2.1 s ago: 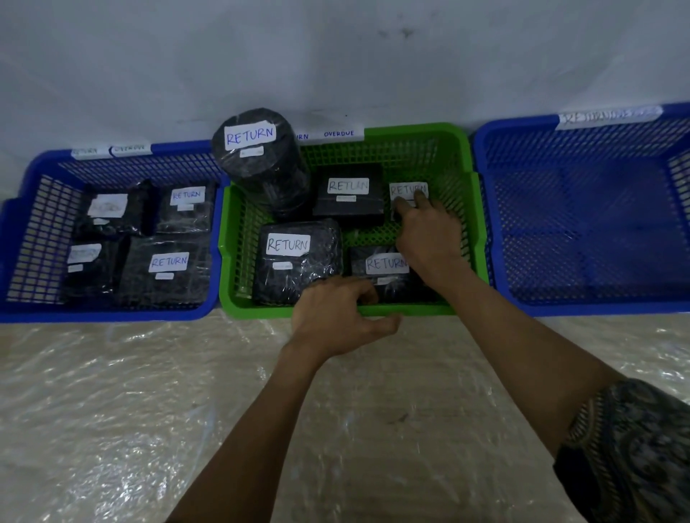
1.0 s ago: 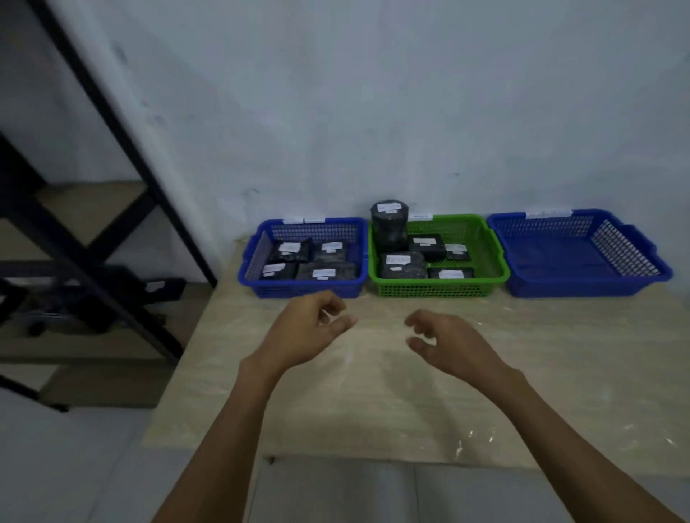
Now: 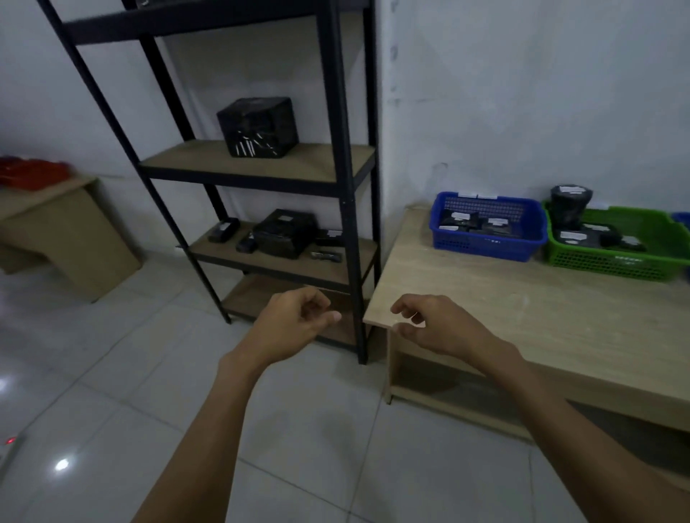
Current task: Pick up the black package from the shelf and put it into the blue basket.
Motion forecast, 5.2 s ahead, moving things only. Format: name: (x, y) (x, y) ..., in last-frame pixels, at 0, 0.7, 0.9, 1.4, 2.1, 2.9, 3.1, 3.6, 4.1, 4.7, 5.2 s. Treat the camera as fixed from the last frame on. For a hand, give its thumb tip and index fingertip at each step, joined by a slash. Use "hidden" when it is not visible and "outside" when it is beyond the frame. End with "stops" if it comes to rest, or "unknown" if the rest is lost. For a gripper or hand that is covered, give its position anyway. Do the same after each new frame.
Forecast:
thick black package with RETURN label: (223, 230) (223, 230) (223, 230) (223, 230) (223, 230) (224, 234) (222, 238) (216, 246) (194, 246) (153, 284) (158, 329)
left hand: (339, 312)/(330, 308) (189, 278)/(187, 280) (178, 257)/(175, 259) (165, 238)/(163, 241) (201, 248)/(203, 250) (207, 256)/(204, 254) (207, 255)/(204, 254) (196, 257)/(200, 252) (165, 248)/(172, 240) (108, 276)/(120, 267) (110, 305)/(135, 294)
right hand: (392, 325)/(390, 309) (236, 274)/(241, 264) (219, 251)/(225, 245) (191, 242)/(196, 239) (209, 248)/(212, 242) (215, 246)/(225, 235) (214, 249)/(228, 230) (207, 254)/(225, 237) (178, 257)/(203, 236) (116, 303)/(157, 269) (108, 354)/(154, 318)

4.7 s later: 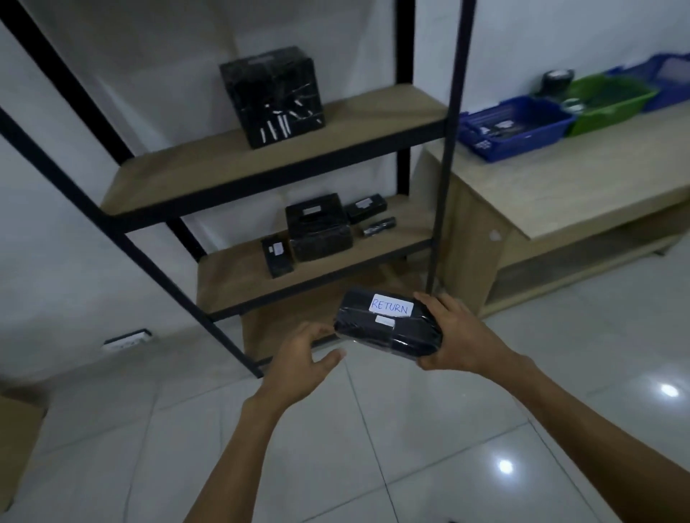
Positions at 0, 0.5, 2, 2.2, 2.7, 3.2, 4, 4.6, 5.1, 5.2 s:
thick black package with RETURN label: (388, 321) (542, 333) outside outside outside outside (629, 87) (624, 87) (631, 83) (631, 83)
left hand: (344, 347)/(336, 329) (457, 356)/(446, 327) (684, 130)/(665, 128) outside/(684, 113) outside (686, 75)/(669, 78) (636, 85)/(621, 72) (635, 86)/(621, 73) (665, 68)/(647, 68) (678, 64)/(665, 68)
right hand: (412, 363)/(414, 290) (571, 390)/(588, 304) outside outside outside outside (647, 91)/(632, 78) (635, 90)/(627, 83) (670, 65)/(660, 61) (682, 62)/(672, 61)

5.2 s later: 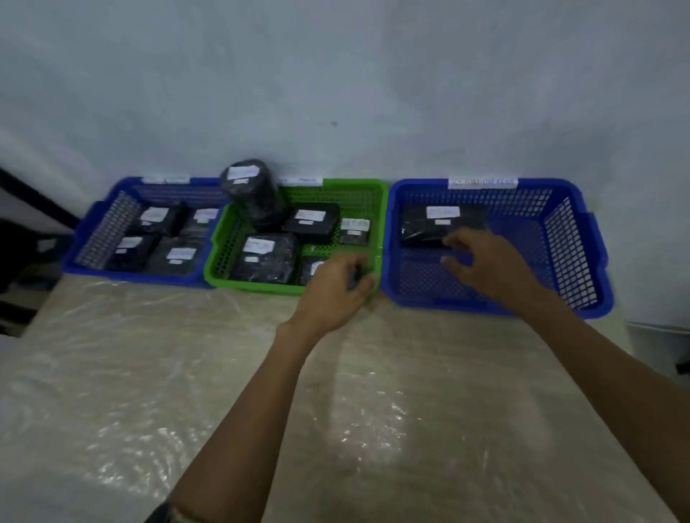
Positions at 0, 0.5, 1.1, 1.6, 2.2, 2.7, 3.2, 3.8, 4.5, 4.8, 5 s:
left hand: (374, 276)/(369, 263) (106, 491)/(119, 451) outside outside outside outside outside outside outside outside outside
right hand: (443, 259)/(447, 240) (222, 455)/(232, 429) outside outside outside outside outside outside outside stops

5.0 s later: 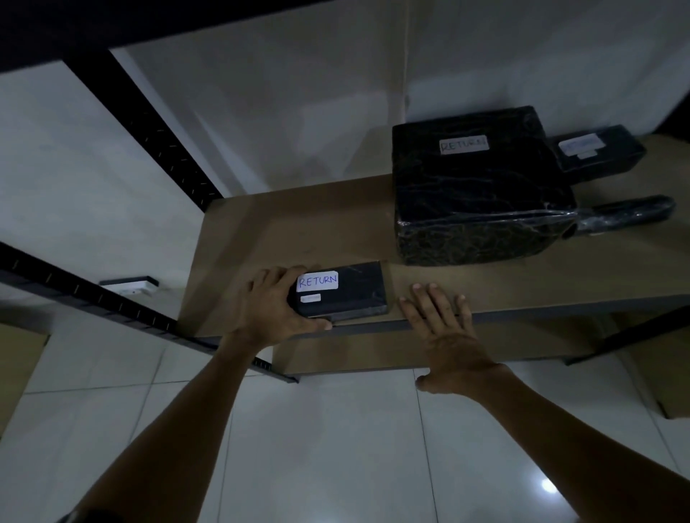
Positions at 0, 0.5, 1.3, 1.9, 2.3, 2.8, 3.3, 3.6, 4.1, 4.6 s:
flat black package with RETURN label: (340, 291) (338, 292) (395, 349) hidden hidden hidden hidden hidden hidden hidden
left hand: (328, 323)/(309, 269) (329, 322)/(299, 273) (380, 404)/(334, 308) unknown
right hand: (412, 375)/(411, 289) (412, 382)/(410, 293) (497, 438)/(489, 359) unknown

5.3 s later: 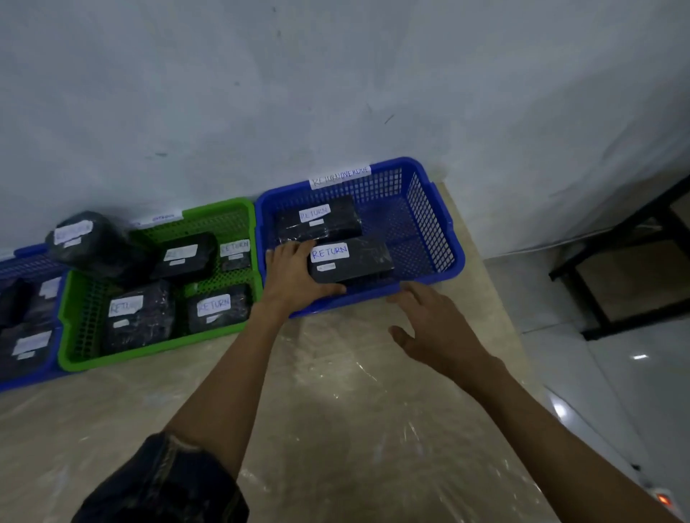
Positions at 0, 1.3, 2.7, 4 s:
flat black package with RETURN label: (348, 260) (341, 245) outside hidden
left hand: (348, 289)/(315, 241) (331, 276)/(315, 245) outside outside
right hand: (390, 327)/(389, 294) (382, 328)/(379, 277) outside outside

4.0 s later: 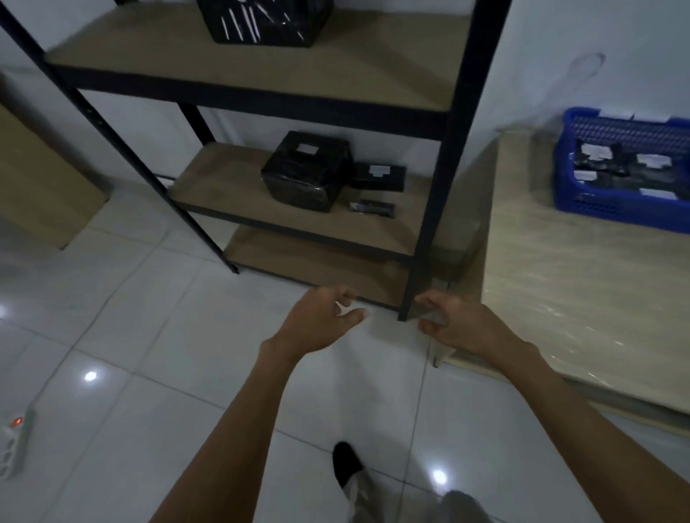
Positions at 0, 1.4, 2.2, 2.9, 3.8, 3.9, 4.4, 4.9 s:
wide flat black package with RETURN label: (378, 176) (378, 177) (378, 180) (372, 181) (351, 218) (351, 230) (459, 366) outside
left hand: (366, 310)/(357, 294) (361, 234)/(355, 219) (362, 233)/(354, 219) (362, 234)/(354, 220) (319, 269)/(318, 266) (316, 277)/(315, 272) (383, 392)/(381, 357) (623, 496)/(608, 449)
right hand: (416, 322)/(414, 295) (378, 185)/(391, 169) (382, 188)/(390, 187) (378, 186)/(390, 180) (360, 215)/(378, 222) (360, 230)/(379, 236) (512, 425)/(524, 404) outside

